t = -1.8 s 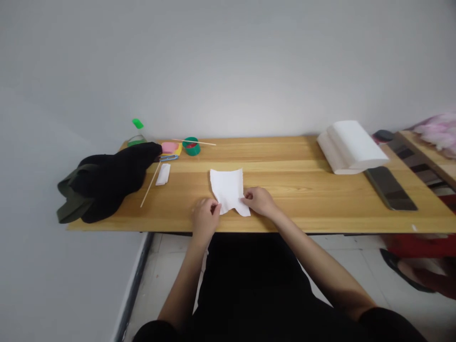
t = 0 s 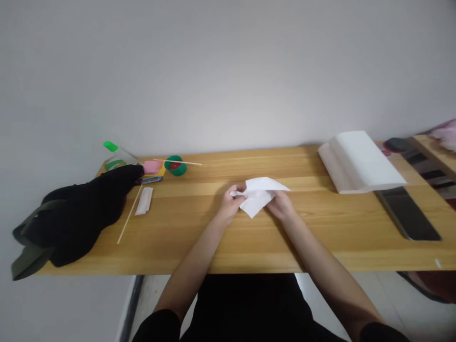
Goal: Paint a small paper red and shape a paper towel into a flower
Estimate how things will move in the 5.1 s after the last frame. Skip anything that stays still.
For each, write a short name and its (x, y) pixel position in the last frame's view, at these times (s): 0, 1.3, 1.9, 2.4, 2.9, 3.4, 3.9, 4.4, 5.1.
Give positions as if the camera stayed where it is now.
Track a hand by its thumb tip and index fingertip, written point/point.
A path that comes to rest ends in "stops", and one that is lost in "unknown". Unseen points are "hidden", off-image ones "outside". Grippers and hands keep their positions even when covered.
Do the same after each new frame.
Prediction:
white paper towel sheet: (258, 196) (255, 205) (252, 208) (252, 209) (257, 211) (262, 212) (257, 200) (250, 190) (254, 187)
right hand: (262, 183)/(258, 182) (264, 188)/(260, 186) (257, 188)/(258, 189) (260, 185)/(256, 191) (265, 184)/(265, 188) (261, 188)/(261, 189) (265, 184)/(262, 188) (255, 197)/(256, 185) (261, 186)/(260, 179)

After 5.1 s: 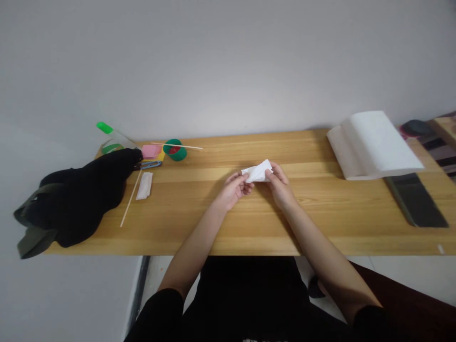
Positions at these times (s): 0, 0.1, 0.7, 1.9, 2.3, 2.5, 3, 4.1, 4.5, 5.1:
white paper towel sheet: (257, 172) (256, 171) (248, 168) (241, 185) (248, 187) (250, 179) (251, 174) (251, 181) (254, 177) (255, 184)
left hand: (251, 174)/(247, 176) (250, 174)/(247, 176) (244, 171)/(242, 169) (244, 177)/(245, 165) (249, 186)/(249, 172) (247, 179)/(242, 172) (237, 165)/(236, 170) (244, 172)/(237, 167) (248, 176)/(241, 166) (250, 180)/(244, 170)
right hand: (265, 171)/(264, 164) (267, 170)/(265, 163) (262, 181)/(262, 183) (258, 176)/(255, 178) (251, 183)/(253, 180) (260, 174)/(261, 177) (265, 171)/(264, 179) (263, 175)/(261, 173) stops

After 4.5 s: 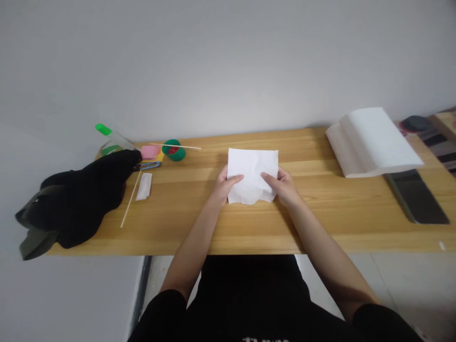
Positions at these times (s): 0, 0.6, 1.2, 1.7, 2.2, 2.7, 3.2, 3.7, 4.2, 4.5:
white paper towel sheet: (252, 176) (253, 183) (254, 207) (255, 209) stops
left hand: (246, 175)/(240, 165) (249, 179)/(243, 169) (251, 179)/(246, 178) (253, 179)/(250, 179) (253, 177)/(250, 178) (253, 177)/(250, 179) (252, 179)/(249, 179) (252, 177)/(249, 178) (254, 182)/(251, 184) (251, 182)/(250, 183)
right hand: (262, 173)/(261, 169) (262, 174)/(261, 172) (254, 180)/(255, 178) (254, 177)/(254, 179) (254, 176)/(255, 179) (255, 176)/(254, 178) (252, 180)/(255, 182) stops

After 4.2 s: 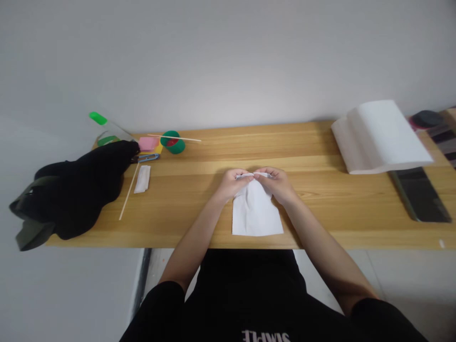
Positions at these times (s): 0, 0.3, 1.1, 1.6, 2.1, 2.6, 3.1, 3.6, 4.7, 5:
left hand: (255, 177)/(252, 179) (252, 176)/(251, 177) (252, 175)/(251, 176) (253, 175)/(250, 174) (256, 178)/(252, 179) (255, 177)/(251, 180) (257, 177)/(249, 179) (256, 176)/(250, 179) (259, 183)/(249, 185) (260, 186)/(248, 189)

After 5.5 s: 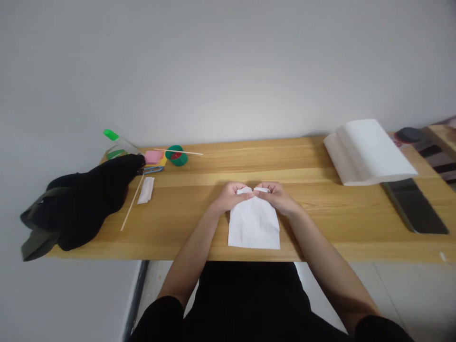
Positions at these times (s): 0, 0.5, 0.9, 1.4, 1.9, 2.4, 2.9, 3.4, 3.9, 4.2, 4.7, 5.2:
white paper towel sheet: (254, 219) (254, 220) (255, 220) (256, 222) (250, 200) (257, 190) (256, 191) (254, 196) (253, 198) (255, 199) (257, 206) (256, 209)
left hand: (257, 195)/(245, 199) (257, 196)/(243, 200) (257, 196)/(247, 200) (258, 199)/(248, 201) (245, 179)/(241, 178) (224, 168)/(244, 179) (243, 183)/(242, 180) (237, 181)/(243, 179) (237, 186)/(245, 182) (246, 185)/(244, 179) (249, 192)/(247, 186) (253, 190)/(247, 184)
right hand: (253, 192)/(255, 195) (253, 192)/(255, 195) (253, 191)/(257, 196) (254, 201)/(259, 200) (257, 188)/(254, 184) (261, 182)/(260, 180) (262, 183)/(261, 180) (260, 187)/(260, 186) (259, 188)/(257, 186) (258, 195)/(255, 188) (260, 193)/(257, 189) (253, 189)/(252, 188)

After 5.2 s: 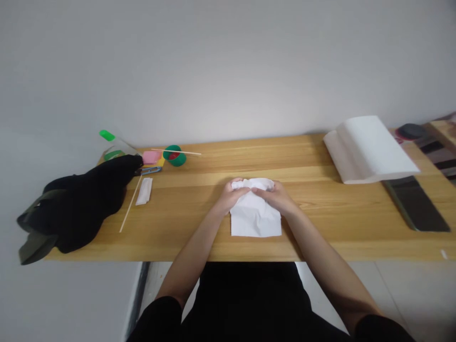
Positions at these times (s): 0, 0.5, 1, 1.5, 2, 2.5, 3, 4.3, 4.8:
left hand: (253, 190)/(247, 183) (255, 189)/(248, 187) (254, 188)/(251, 188) (253, 187)/(250, 189) (251, 188)/(249, 187) (253, 187)/(249, 188) (256, 183)/(252, 182) (256, 185)/(253, 188) (260, 189)/(255, 188)

